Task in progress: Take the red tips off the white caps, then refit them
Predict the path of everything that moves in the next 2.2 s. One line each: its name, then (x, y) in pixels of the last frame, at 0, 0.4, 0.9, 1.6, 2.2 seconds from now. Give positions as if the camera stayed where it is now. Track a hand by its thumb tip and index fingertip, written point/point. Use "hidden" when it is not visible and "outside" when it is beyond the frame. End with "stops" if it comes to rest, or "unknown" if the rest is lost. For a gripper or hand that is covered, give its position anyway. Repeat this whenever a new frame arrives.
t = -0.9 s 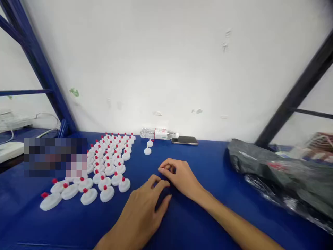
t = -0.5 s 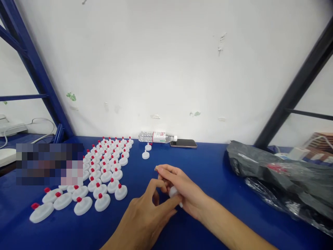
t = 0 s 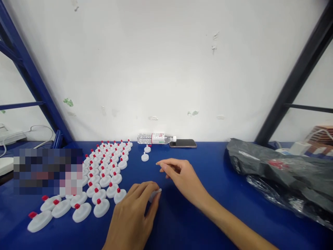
white spouted cap: (155, 195) (157, 196) (159, 198) (158, 199) (150, 213)
small red tip: (157, 164) (157, 175) (154, 189) hidden hidden
left hand: (155, 192)/(160, 191) (152, 194)/(156, 195) (153, 195)/(155, 197) (151, 197)/(161, 183) (143, 204)/(150, 212)
right hand: (161, 164)/(156, 166) (158, 176)/(157, 180) (153, 190)/(151, 196) (148, 194)/(152, 200) (156, 219)/(144, 189)

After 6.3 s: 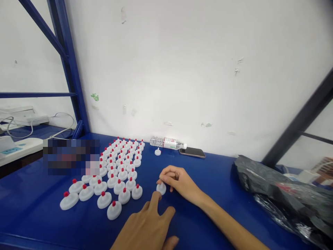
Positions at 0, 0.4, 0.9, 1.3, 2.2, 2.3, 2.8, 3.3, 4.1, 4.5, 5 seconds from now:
white spouted cap: (161, 188) (160, 186) (166, 190) (168, 190) (168, 191) (167, 192) (167, 190) (166, 188) (143, 177) stops
small red tip: hidden hidden hidden (168, 184) (168, 185) (167, 184) (167, 186) (166, 180) (144, 171) stops
left hand: (164, 234)/(172, 213) (166, 203)/(167, 189) (160, 198)/(173, 195) (162, 200)/(175, 192) (165, 199)/(175, 193) (165, 199)/(175, 193) (167, 198)/(175, 192) (168, 198)/(171, 199) (171, 204)/(173, 206) stops
right hand: (161, 174)/(161, 177) (171, 162)/(170, 163) (168, 175)/(166, 173) (167, 185)/(167, 186) (172, 185)/(168, 186) (171, 186)/(167, 187) (167, 186)/(167, 187) (165, 184)/(163, 185) (159, 179)/(154, 183) (167, 164)/(166, 160) (156, 151)/(159, 150)

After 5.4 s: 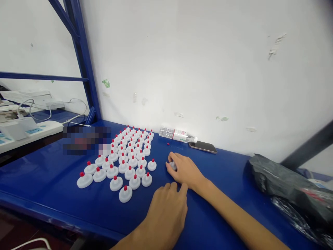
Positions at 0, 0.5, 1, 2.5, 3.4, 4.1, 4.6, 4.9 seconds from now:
white spouted cap: (173, 166) (172, 178) (172, 178) (179, 166) stops
small red tip: (169, 144) (168, 148) (177, 159) (179, 160) (183, 159) stops
left hand: (180, 197)/(183, 198) (186, 200)/(187, 206) (185, 201)/(187, 206) (186, 200)/(187, 206) (186, 198)/(187, 204) (186, 198)/(187, 203) (182, 202)/(184, 203) (181, 203)/(183, 202)
right hand: (167, 162)/(169, 163) (169, 149)/(169, 146) (175, 157)/(176, 160) (179, 161)/(178, 161) (193, 158)/(196, 166) (193, 157)/(195, 164) stops

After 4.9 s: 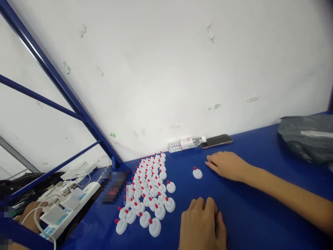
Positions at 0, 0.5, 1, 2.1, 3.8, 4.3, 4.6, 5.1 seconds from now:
left hand: (214, 217)/(217, 216) (214, 216)/(217, 218) (213, 216)/(218, 217) (214, 216)/(217, 217) (208, 213)/(213, 216) unknown

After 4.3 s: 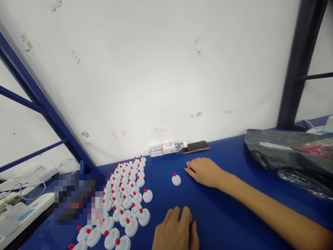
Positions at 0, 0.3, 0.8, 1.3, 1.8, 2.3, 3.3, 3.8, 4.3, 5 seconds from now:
white spouted cap: (123, 244) (123, 244) (123, 244) (123, 244) (123, 244) (123, 244) (123, 244) (123, 244) (137, 226) hidden
bunch of red-tipped white caps: (122, 219) (122, 219) (122, 219) (122, 219) (122, 219) (122, 219) (128, 220) (131, 220) (140, 209) (161, 199)
right hand: (187, 168)/(192, 173) (187, 167)/(192, 173) (187, 168)/(193, 173) (187, 168)/(194, 174) (187, 169)/(195, 175) (187, 169)/(195, 175) (187, 169)/(195, 176) (187, 169)/(195, 176) (187, 169)/(195, 176) (163, 193)/(159, 187)

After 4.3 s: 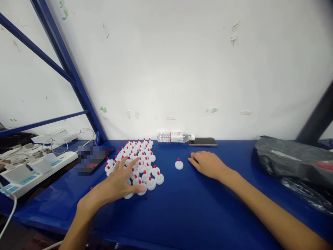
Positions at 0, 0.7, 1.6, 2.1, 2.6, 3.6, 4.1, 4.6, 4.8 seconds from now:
bunch of red-tipped white caps: (143, 179) (163, 176) (181, 158) (183, 161) stops
left hand: (143, 186)/(138, 158) (160, 174)/(163, 172) (181, 150)/(177, 148) (181, 149)/(177, 148) (183, 150)/(179, 150) (182, 150)/(178, 147) (181, 149)/(178, 146) (177, 143)/(174, 142) (177, 143)/(174, 142)
right hand: (190, 158)/(196, 165) (166, 171)/(163, 166) (186, 150)/(187, 156) (186, 148)/(193, 157) (192, 142)/(193, 151) (195, 140)/(193, 149) (184, 148)/(196, 157) (187, 149)/(191, 151) (188, 149)/(195, 151)

